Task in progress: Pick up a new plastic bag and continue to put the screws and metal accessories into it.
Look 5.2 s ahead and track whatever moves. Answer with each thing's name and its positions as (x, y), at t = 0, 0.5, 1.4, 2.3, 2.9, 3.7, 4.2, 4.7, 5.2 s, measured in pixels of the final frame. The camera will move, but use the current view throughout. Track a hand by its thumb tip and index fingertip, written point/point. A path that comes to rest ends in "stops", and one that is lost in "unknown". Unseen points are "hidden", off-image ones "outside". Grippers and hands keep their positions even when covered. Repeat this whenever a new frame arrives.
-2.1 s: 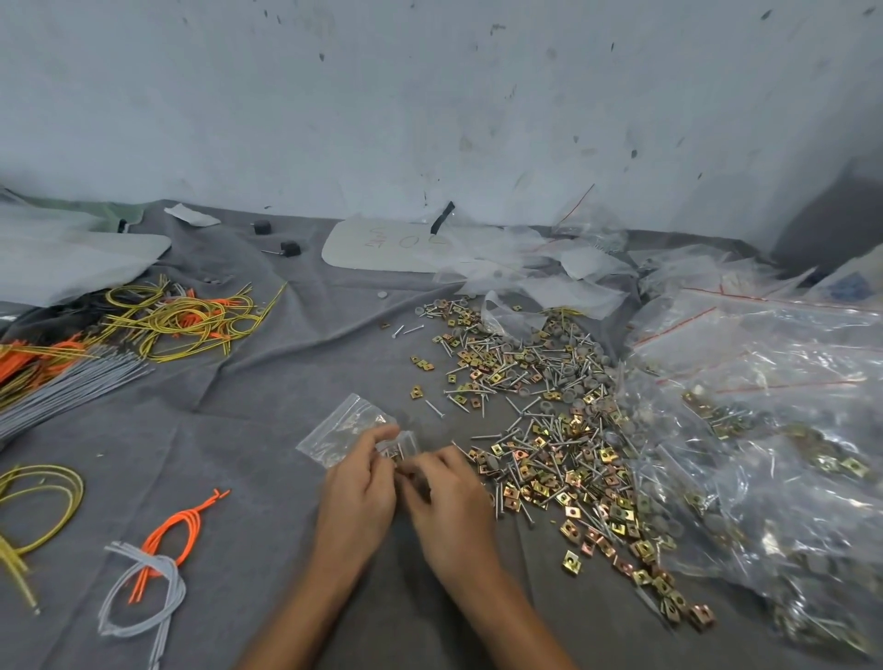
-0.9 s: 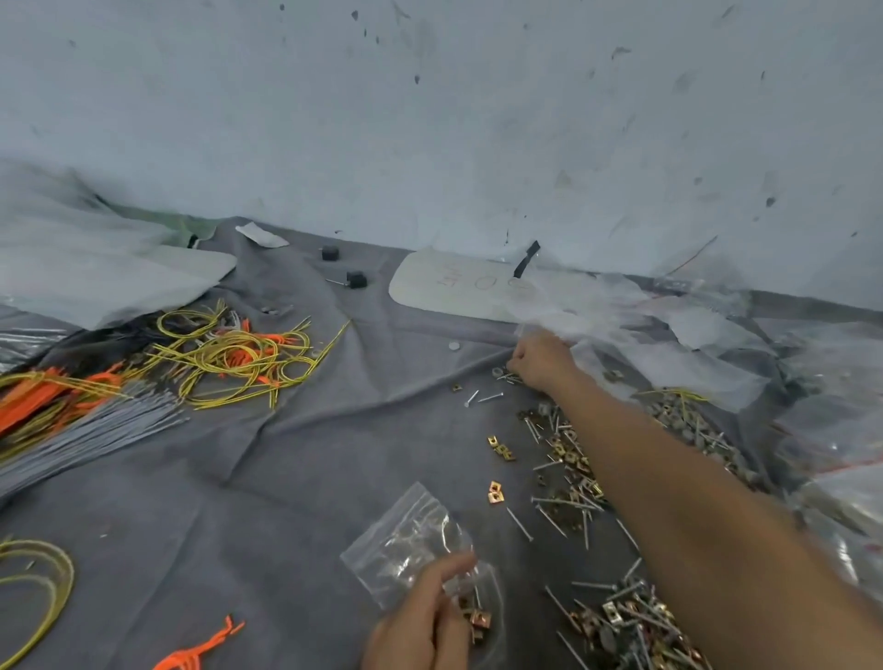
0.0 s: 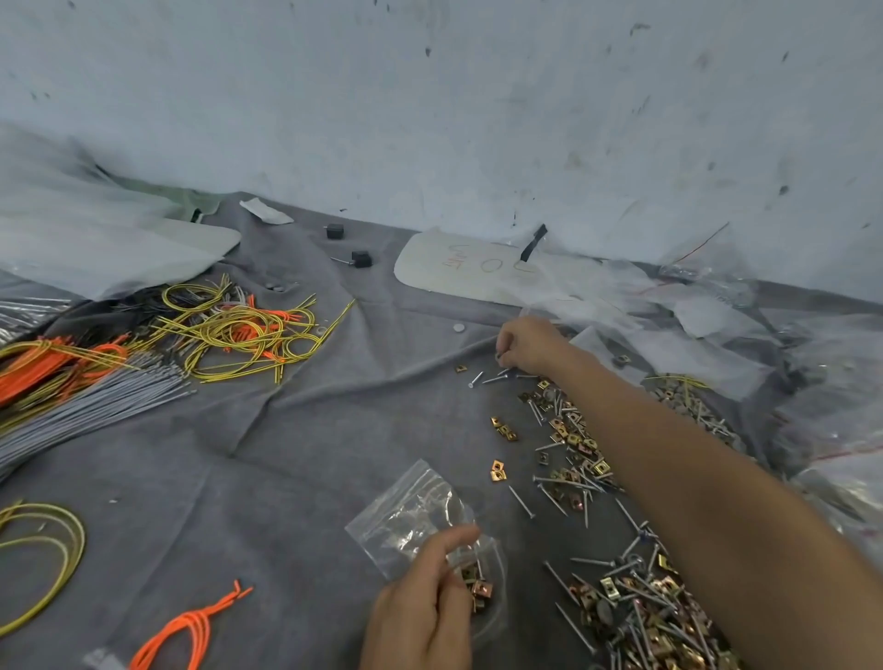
clear zip bag with hardware: (425, 536) (425, 539) (422, 543) (419, 558) (418, 554) (417, 555) (420, 561) (423, 570) (416, 550)
left hand: (454, 582)/(485, 531) (449, 576)/(483, 530) (450, 578)/(481, 527) (461, 596)/(490, 553) (458, 586)/(486, 555) (452, 585)/(479, 541) stops
right hand: (500, 360)/(499, 358) (542, 394)/(539, 388) (564, 471)/(561, 462) (485, 607)/(489, 580) (492, 606)/(508, 595) (492, 649)/(494, 614) (524, 664)/(505, 611) (614, 601)/(606, 600) (479, 630)/(473, 618)

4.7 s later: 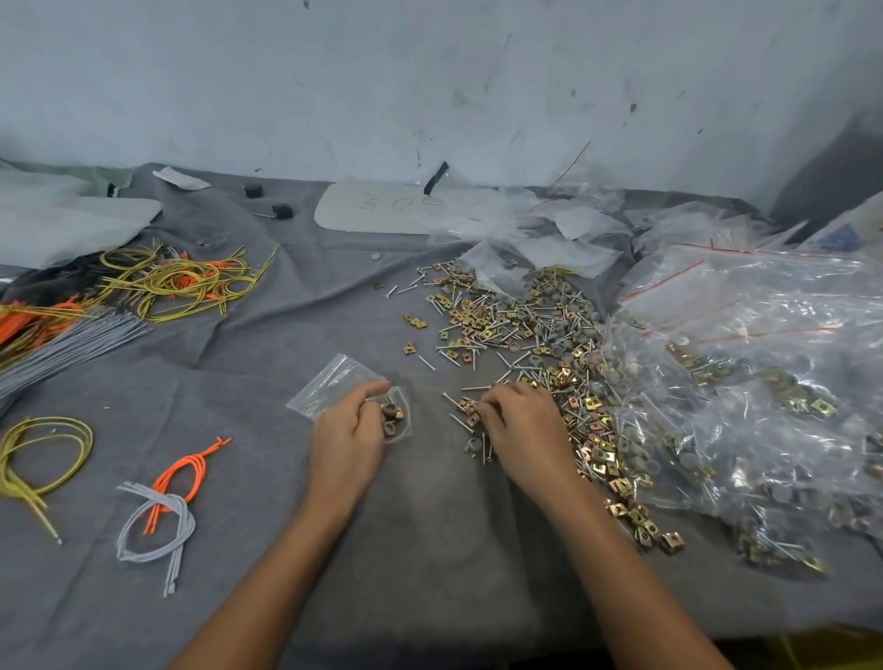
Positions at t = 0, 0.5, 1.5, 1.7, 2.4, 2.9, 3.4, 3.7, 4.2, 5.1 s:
right hand: (482, 399)/(481, 404) (393, 428)/(390, 425) (400, 425)/(395, 426) (395, 429)/(386, 424) (448, 415)/(435, 403) (544, 323)/(544, 334) (531, 332)/(539, 337) (432, 393)/(433, 400) (386, 420)/(396, 421) (411, 428)/(406, 418)

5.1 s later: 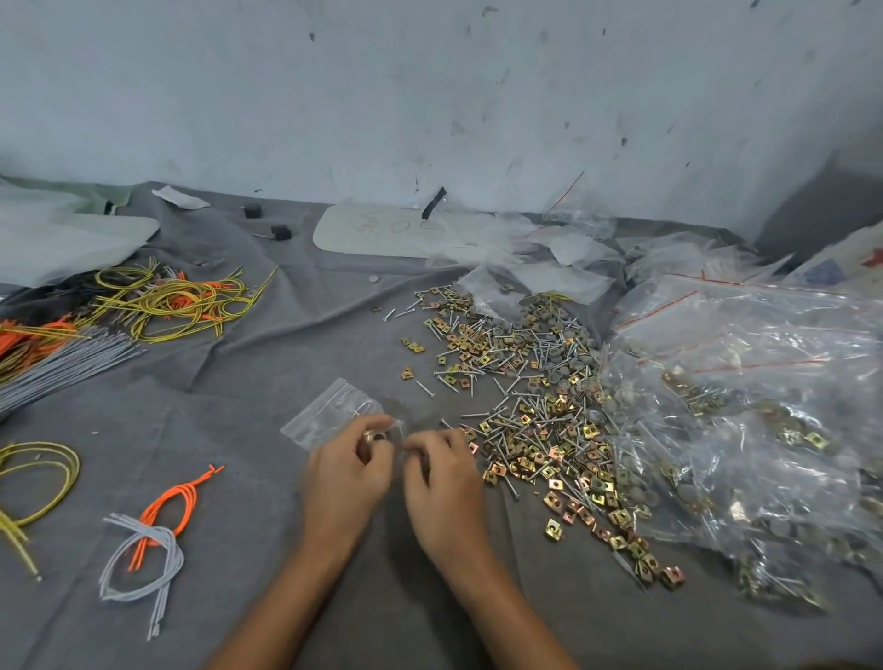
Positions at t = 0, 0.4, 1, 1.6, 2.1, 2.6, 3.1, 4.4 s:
clear zip bag with hardware: (339, 421) (350, 434) (389, 453) (401, 449) (378, 422) (444, 509) (447, 529) (487, 581)
left hand: (379, 444)/(394, 423) (388, 499)/(388, 439) (360, 455)/(358, 449) (370, 415)/(375, 417) (342, 381)/(353, 370) (473, 591)/(454, 543) (471, 582)/(471, 574) (465, 546)/(459, 539)
right hand: (409, 456)/(404, 446) (410, 451)/(404, 427) (415, 410)/(400, 395) (441, 380)/(425, 375) (394, 381)/(375, 359) (499, 500)/(486, 494) (527, 548)/(490, 524) (537, 524)/(555, 530)

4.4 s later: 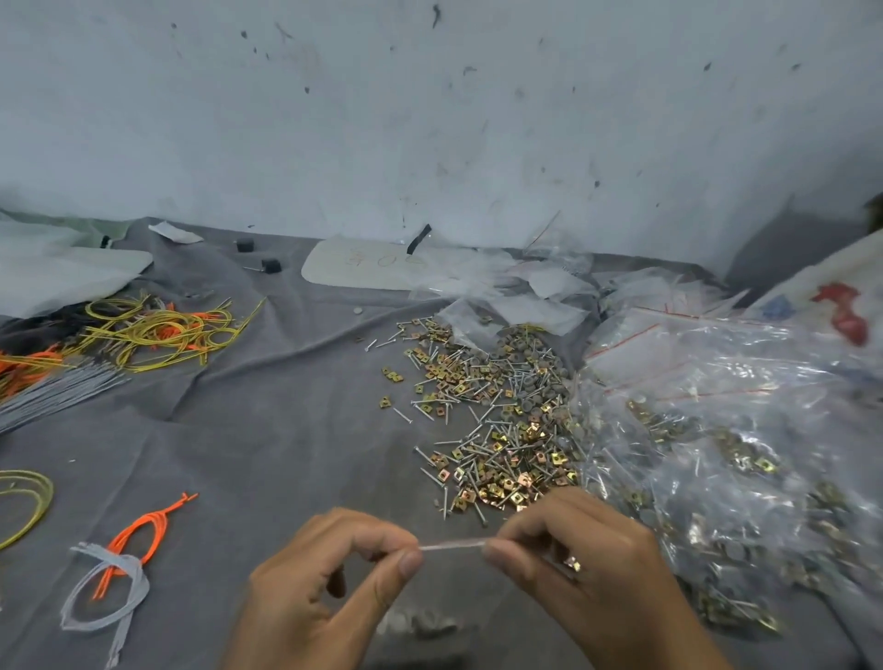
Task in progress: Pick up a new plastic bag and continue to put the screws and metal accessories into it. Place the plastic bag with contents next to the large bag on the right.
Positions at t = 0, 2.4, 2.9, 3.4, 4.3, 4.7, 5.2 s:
clear zip bag: hidden hidden hidden (266, 425) (297, 451) (337, 510) (342, 499)
empty clear zip bag: hidden hidden hidden (207, 442) (190, 452) stops
bunch of empty clear zip bags: hidden hidden hidden (269, 398) (303, 410) stops

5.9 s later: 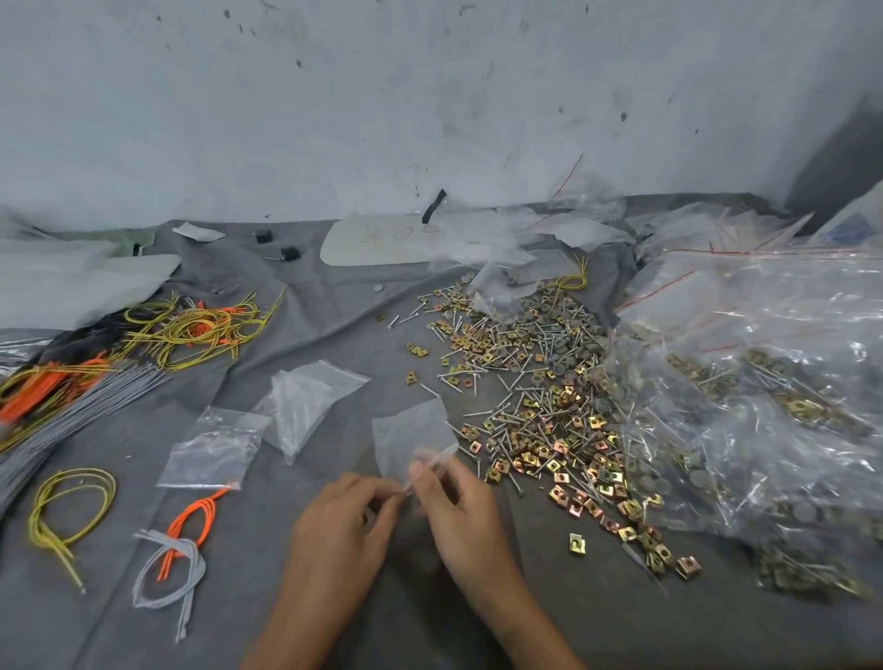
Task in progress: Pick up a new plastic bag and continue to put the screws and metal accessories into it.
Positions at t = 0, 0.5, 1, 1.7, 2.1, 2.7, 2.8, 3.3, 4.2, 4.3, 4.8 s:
clear zip bag: (411, 442) (395, 448) (384, 457) (340, 463) stops
brass clips and screws: hidden hidden hidden hidden hidden hidden (496, 440) (455, 456) (471, 439) (468, 438) (478, 452)
left hand: (402, 505)/(405, 504) (401, 494)/(380, 508) (383, 476)/(394, 449) (398, 481)/(403, 441) (412, 468)/(413, 441) (404, 469)/(408, 450) (405, 475)/(406, 449) (392, 486)/(400, 445) stops
right hand: (414, 461)/(404, 472) (406, 481)/(392, 496) (402, 482)/(391, 473) (444, 469)/(436, 459) (479, 454)/(476, 438) (499, 436)/(492, 442) (500, 432)/(494, 439) (444, 473)/(442, 444) (473, 431)/(469, 427) (475, 432)/(467, 425) (476, 445)/(480, 443)

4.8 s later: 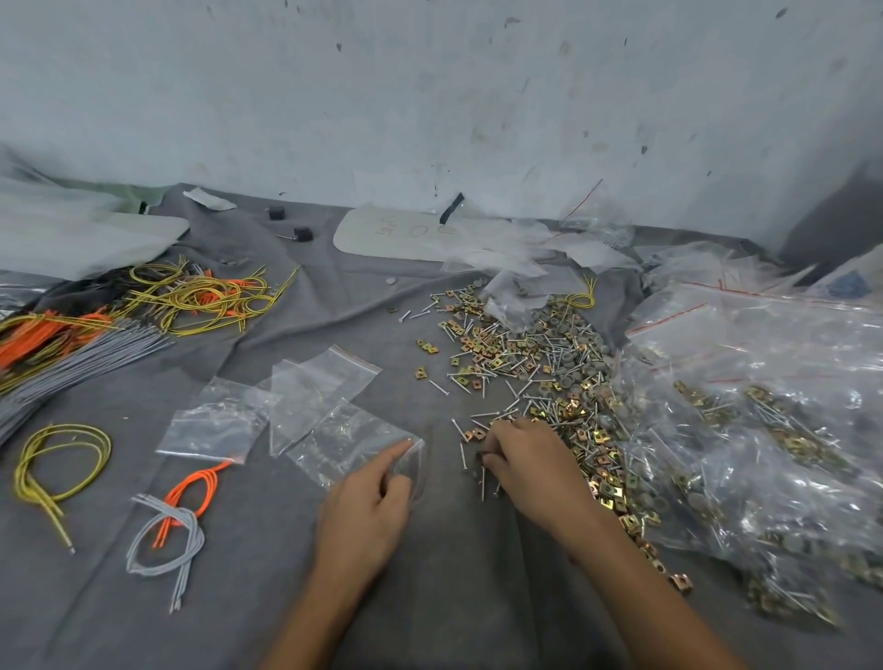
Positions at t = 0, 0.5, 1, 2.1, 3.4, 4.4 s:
brass clips and screws: (486, 453) (418, 472) (429, 474) (406, 506) hidden hidden
right hand: (484, 446)/(488, 444) (423, 478)/(425, 477) (431, 483)/(426, 462) (512, 475)/(512, 464) (423, 487)/(410, 472) (488, 455)/(489, 464)

